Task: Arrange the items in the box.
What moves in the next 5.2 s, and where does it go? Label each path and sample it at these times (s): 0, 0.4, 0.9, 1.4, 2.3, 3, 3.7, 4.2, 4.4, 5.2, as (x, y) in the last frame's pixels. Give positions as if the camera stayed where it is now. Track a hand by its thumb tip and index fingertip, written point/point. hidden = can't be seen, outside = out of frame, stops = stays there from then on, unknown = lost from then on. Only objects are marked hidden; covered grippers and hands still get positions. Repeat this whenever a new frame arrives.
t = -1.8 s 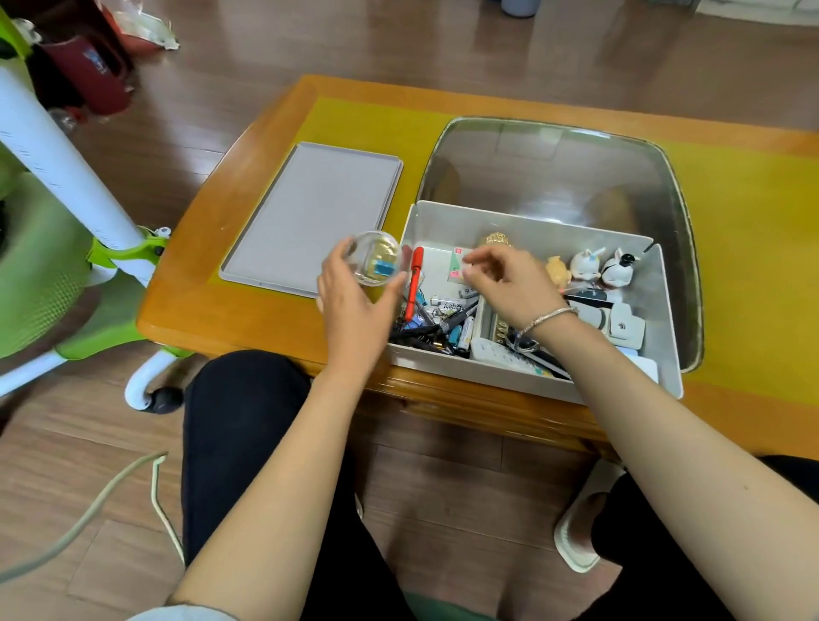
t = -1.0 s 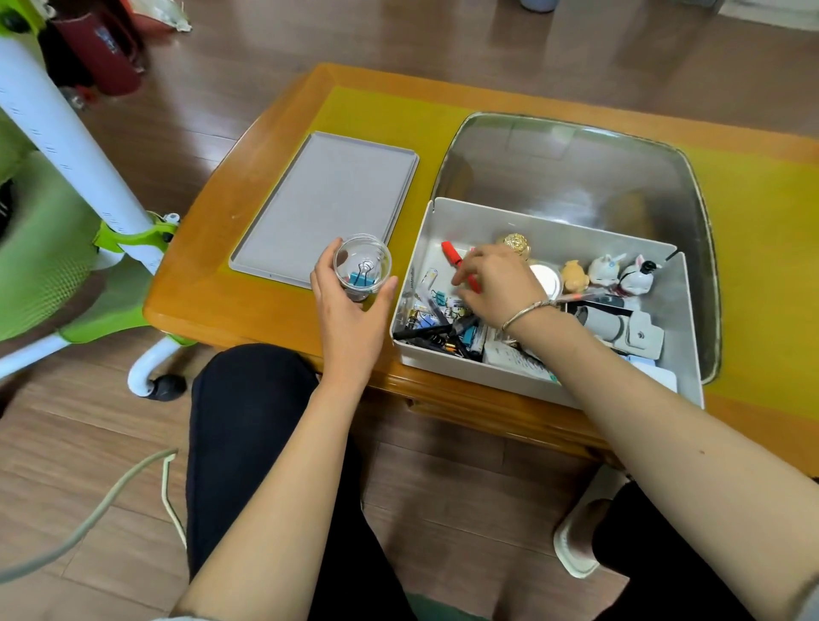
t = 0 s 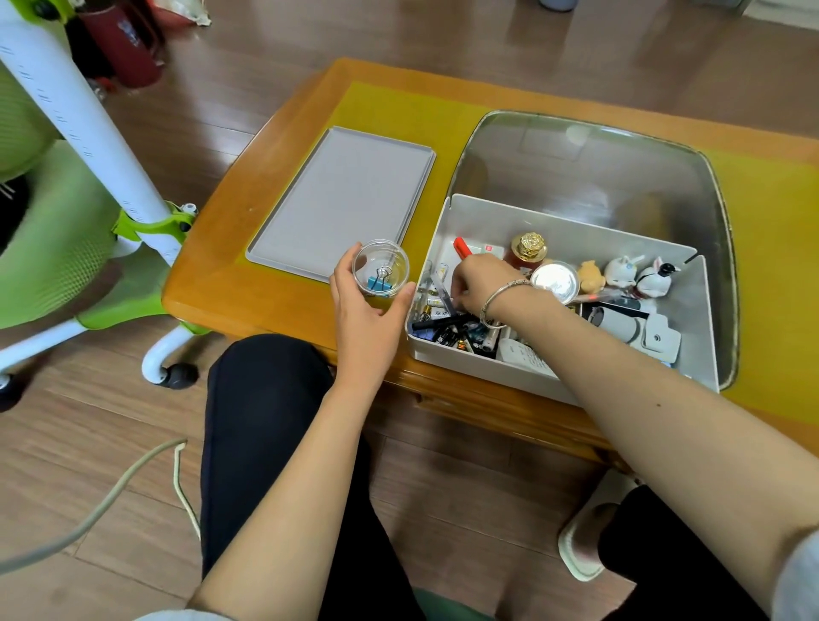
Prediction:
small clear plastic jar: (380, 270) (382, 272) (393, 272) (421, 267) (498, 287) (504, 287) (501, 287) (497, 286) (431, 253) (365, 268)
teal binder clip: hidden hidden hidden (491, 289) (540, 261) (507, 286) (495, 296) (490, 296) (440, 265) hidden
yellow binder clip: hidden (472, 276) hidden hidden (569, 282) (550, 277) (530, 271) (499, 272) (436, 243) (365, 262)
left hand: (408, 283)/(357, 243) (411, 287)/(360, 246) (422, 288)/(373, 247) (449, 286)/(402, 239) (516, 318)/(485, 251) (527, 312)/(490, 255) (510, 316)/(493, 252) (502, 315)/(491, 248) (456, 280)/(418, 226) (389, 289)/(343, 246)
right hand: (463, 294)/(458, 295) (485, 279)/(473, 276) (482, 326)/(477, 316) (507, 277)/(509, 287) (560, 249)/(561, 253) (540, 261)/(540, 258) (539, 271)/(545, 261) (554, 262)/(548, 255) (533, 281)/(527, 276) (460, 278)/(458, 280)

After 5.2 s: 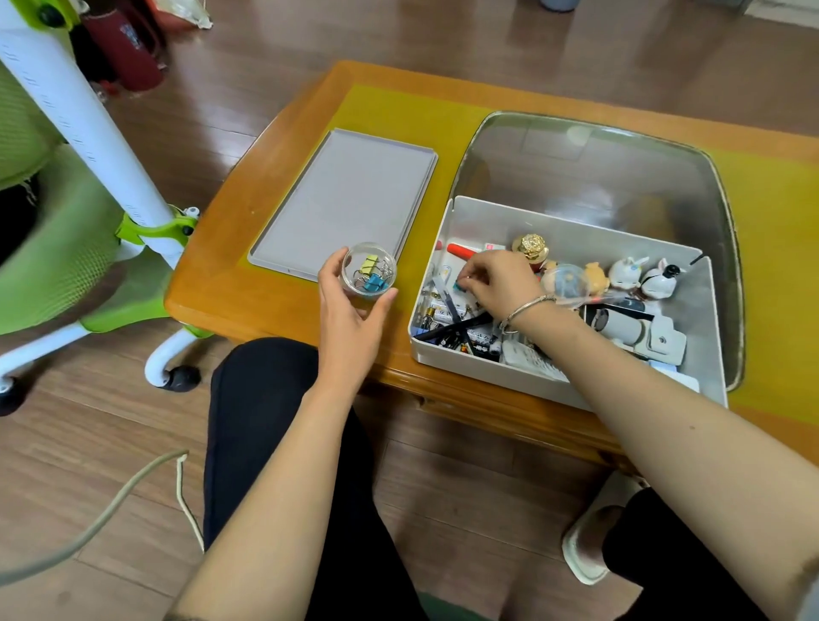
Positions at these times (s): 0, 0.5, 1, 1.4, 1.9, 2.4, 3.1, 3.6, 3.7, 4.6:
small clear plastic jar: (369, 271) (371, 276) (373, 276) (376, 277) (391, 264) (514, 287) (504, 289) (506, 289) (505, 289) (493, 272)
yellow binder clip: (369, 265) (372, 270) (375, 271) (377, 273) (390, 257) (513, 283) hidden hidden hidden hidden
blue binder clip: (418, 332) (418, 332) (459, 281) (444, 327) (480, 281) (524, 265) (511, 279) (510, 281) (510, 283) (486, 270)
left hand: (393, 292)/(346, 249) (395, 294)/(348, 254) (397, 295)/(351, 255) (400, 297)/(354, 257) (415, 289)/(369, 239) (534, 315)/(500, 253) (529, 309)/(494, 256) (525, 313)/(493, 255) (526, 313)/(494, 256) (514, 288)/(480, 243)
right hand: (463, 280)/(461, 283) (436, 319)/(441, 322) (459, 270)/(470, 279) (445, 319)/(451, 328) (491, 281)/(491, 281) (537, 269)/(536, 263) (529, 282)/(513, 267) (525, 283)/(518, 278) (529, 284)/(517, 279) (595, 331)/(590, 325)

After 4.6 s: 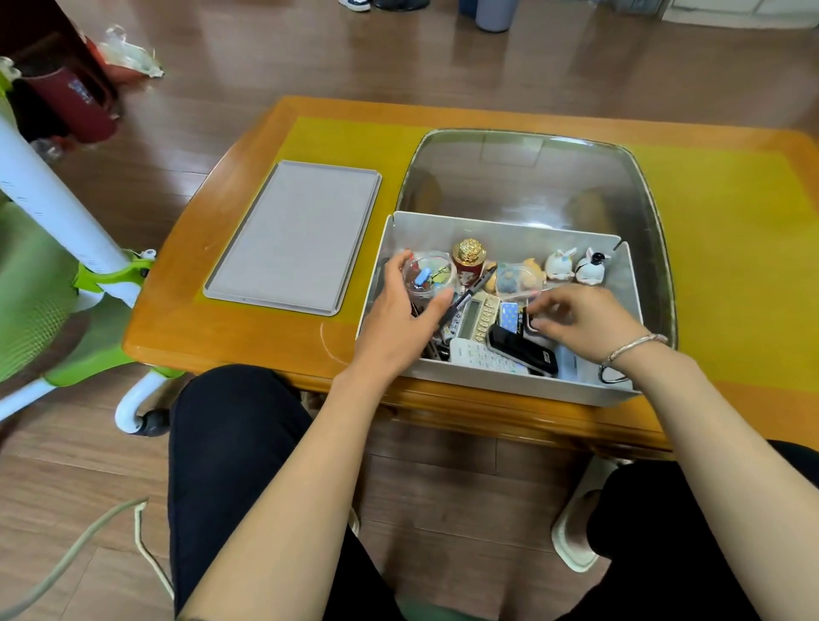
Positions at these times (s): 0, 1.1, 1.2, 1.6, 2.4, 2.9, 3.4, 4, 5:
small clear plastic jar: (429, 278) (402, 271) (402, 271) (405, 274) (412, 275) (414, 279) (417, 280) (420, 280) (485, 302)
blue binder clip: (422, 277) (389, 263) (389, 263) (392, 266) (400, 269) (402, 274) (405, 275) (406, 276) (471, 292)
white remote control: (488, 359) (487, 267) (484, 269) (482, 295) stops
black rectangular device: (522, 350) (510, 294) (509, 290) (520, 364) stops
pink binder clip: hidden (493, 350) (493, 350) (501, 356) (517, 367) hidden hidden hidden (530, 298)
pink binder clip: hidden (476, 362) (476, 362) hidden hidden hidden hidden hidden (536, 316)
left hand: (449, 290)/(415, 252) (431, 286)/(386, 249) (431, 286)/(386, 250) (432, 289)/(388, 251) (439, 284)/(395, 252) (441, 287)/(395, 256) (443, 290)/(396, 257) (445, 293)/(397, 259) (506, 319)/(470, 268)
right hand: (533, 322)/(528, 316) (470, 292)/(491, 282) (464, 297)/(488, 286) (480, 302)/(480, 280) (515, 355)/(510, 365) (525, 350)/(526, 361) (468, 356)/(448, 362) (473, 354)/(464, 362) (537, 293)/(532, 289)

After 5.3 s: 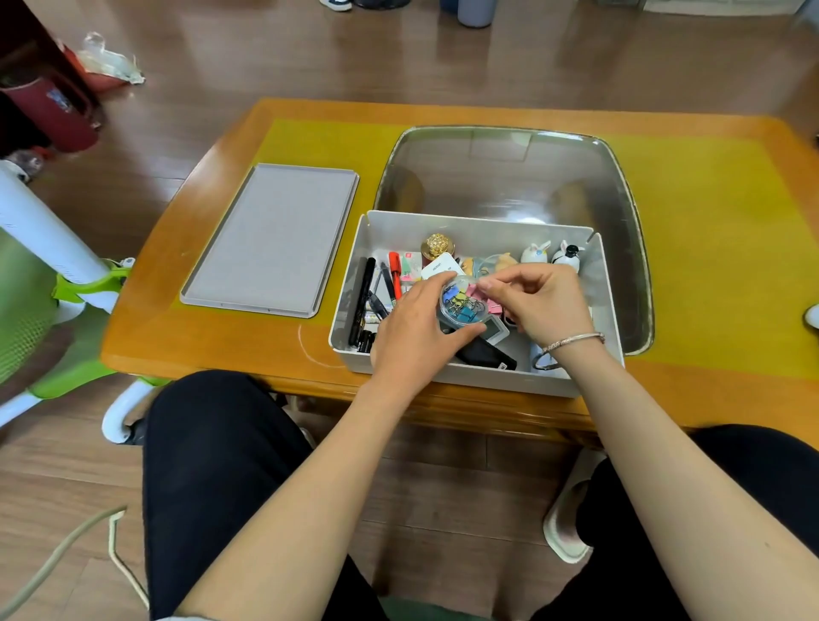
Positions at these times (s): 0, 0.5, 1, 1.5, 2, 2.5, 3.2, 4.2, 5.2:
small clear plastic jar: (462, 302) (462, 304) (455, 298) (454, 306) (458, 307) (465, 306) (440, 283) (394, 272) (447, 286)
pink binder clip: (475, 293) (466, 298) (453, 296) hidden hidden hidden hidden hidden hidden
pink binder clip: (494, 307) (490, 306) (490, 287) (452, 303) (460, 305) (468, 302) (431, 272) (389, 262) (446, 286)
left hand: (484, 319)/(450, 267) (489, 316)/(449, 272) (469, 321)/(444, 267) (473, 320)/(452, 273) (475, 322)/(452, 271) (475, 317)/(470, 264) (452, 297)/(441, 248) (404, 285)/(382, 237) (454, 303)/(448, 255)
right hand: (478, 279)/(478, 280) (480, 281)/(478, 269) (495, 288)/(495, 270) (463, 308)/(452, 275) (466, 311)/(456, 300) (554, 283)/(536, 271) (541, 300)/(532, 281) (493, 265)/(497, 244) (518, 281)/(506, 265)

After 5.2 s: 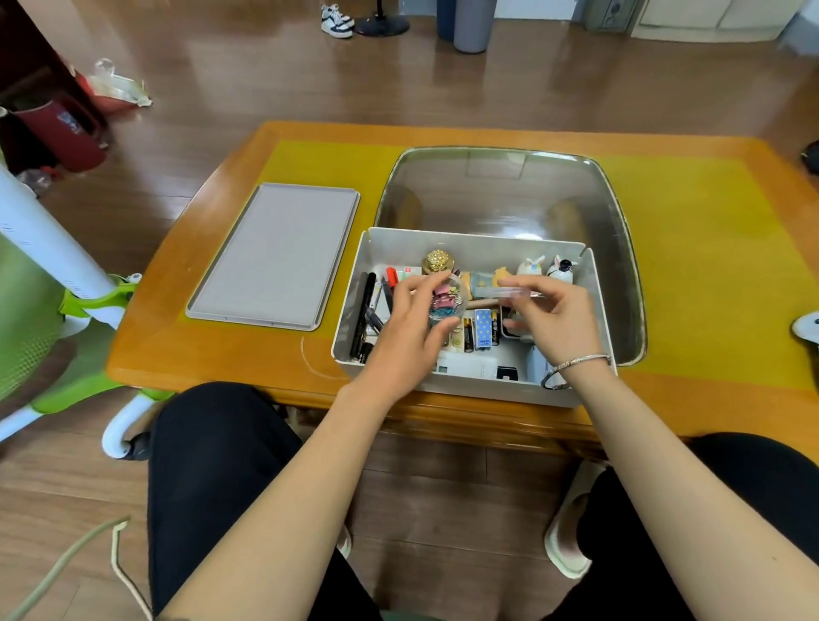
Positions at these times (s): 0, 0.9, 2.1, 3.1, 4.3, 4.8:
small clear plastic jar: (445, 300) (467, 305) (489, 306) (492, 302) (478, 297) (463, 287)
round clear plastic lid: (500, 292) (491, 285) (492, 302) (495, 298) (492, 297) (479, 287)
pink binder clip: (444, 300) (479, 297) (490, 301) (493, 296) hidden hidden
left hand: (452, 315)/(446, 269) (495, 327)/(472, 277) (481, 306)/(475, 283) (484, 306)/(479, 291) (472, 274)/(481, 261) (463, 282)/(446, 248)
right hand: (513, 294)/(501, 279) (495, 315)/(492, 279) (508, 295)/(490, 296) (513, 293)/(500, 276) (490, 278)/(468, 295) (475, 273)/(459, 280)

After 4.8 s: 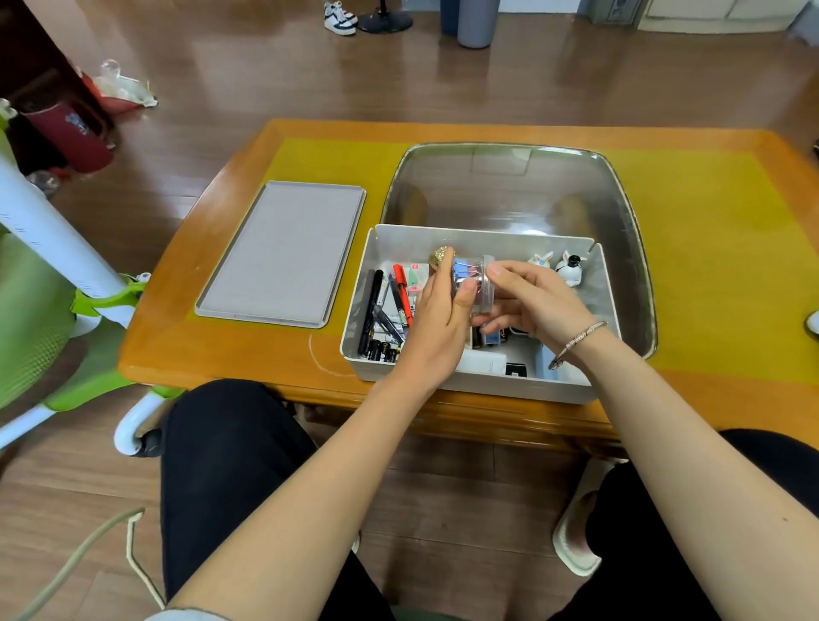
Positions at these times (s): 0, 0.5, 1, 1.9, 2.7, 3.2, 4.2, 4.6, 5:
small clear plastic jar: (471, 283) (439, 282) (450, 267) (427, 240) (396, 260) (394, 269) (398, 270) stops
round clear plastic lid: (488, 283) (456, 281) (469, 263) (441, 238) (399, 248) (392, 264) (399, 264) stops
red pen: (404, 294) (404, 294) (396, 277) (419, 348) (419, 350) (413, 344) (404, 332) stops
black marker pen: (371, 311) (371, 311) (374, 285) hidden hidden hidden hidden hidden hidden
left hand: (471, 278)/(453, 245) (446, 297)/(419, 249) (420, 320)/(404, 286) (417, 317)/(391, 302) (410, 319)/(386, 306) (399, 303)/(392, 297) (376, 281)/(405, 247) (380, 282)/(403, 243) (398, 287)/(394, 248)
right hand: (483, 269)/(467, 277) (448, 276)/(448, 263) (456, 258)/(465, 242) (433, 232)/(436, 228) (398, 271)/(386, 234) (407, 269)/(390, 255) (432, 301)/(415, 293) (431, 302)/(418, 293) (421, 307)/(415, 294)

